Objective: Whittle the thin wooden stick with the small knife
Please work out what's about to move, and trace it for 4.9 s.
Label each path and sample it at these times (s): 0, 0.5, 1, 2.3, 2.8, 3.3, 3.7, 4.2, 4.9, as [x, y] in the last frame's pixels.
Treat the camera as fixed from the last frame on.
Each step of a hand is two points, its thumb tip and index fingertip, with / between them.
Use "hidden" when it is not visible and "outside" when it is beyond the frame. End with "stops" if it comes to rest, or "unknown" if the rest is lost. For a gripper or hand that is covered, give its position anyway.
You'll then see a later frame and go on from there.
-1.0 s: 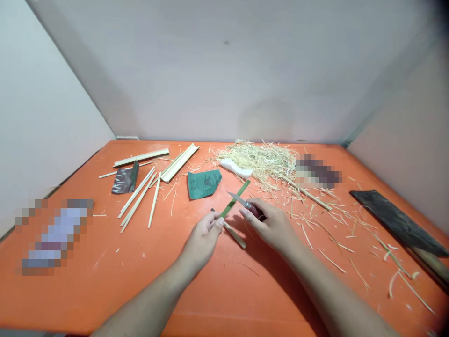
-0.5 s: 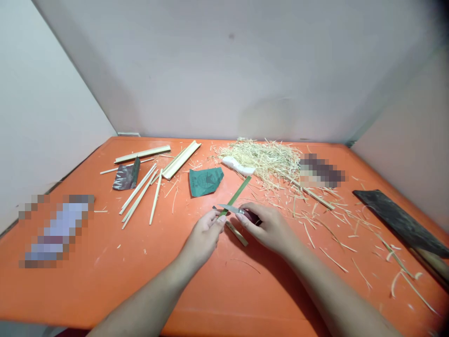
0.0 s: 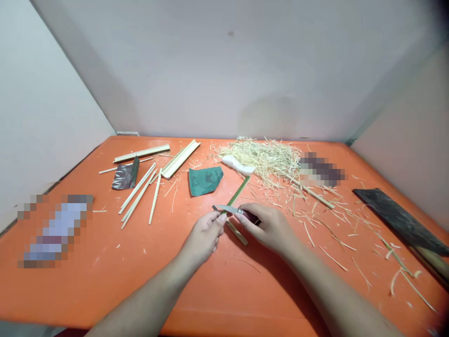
thin bamboo stick: [234, 197] [234, 199] [235, 210] [228, 213] [228, 213] [228, 213] [230, 211] [225, 194] [228, 195]
small knife with dark handle: [239, 213] [250, 202] hidden [262, 193] [265, 194] [264, 193] [266, 193] [243, 207] [234, 211]
right hand: [238, 215]/[237, 217] [248, 203]/[247, 205] unknown

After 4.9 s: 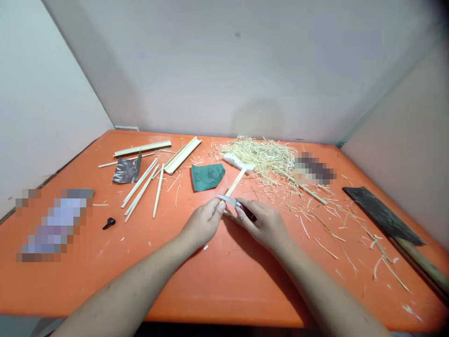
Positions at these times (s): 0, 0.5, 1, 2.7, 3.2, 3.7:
thin bamboo stick: [229, 191] [233, 193] [228, 191] hidden [236, 194] [223, 207]
small knife with dark handle: [238, 205] [284, 185] [238, 204] [241, 204] [292, 184] [261, 195]
right hand: [238, 210]/[235, 201] [278, 183]/[275, 184] [237, 208]/[233, 201] [240, 206]/[236, 204] [281, 181]/[278, 186] [259, 198]/[260, 196]

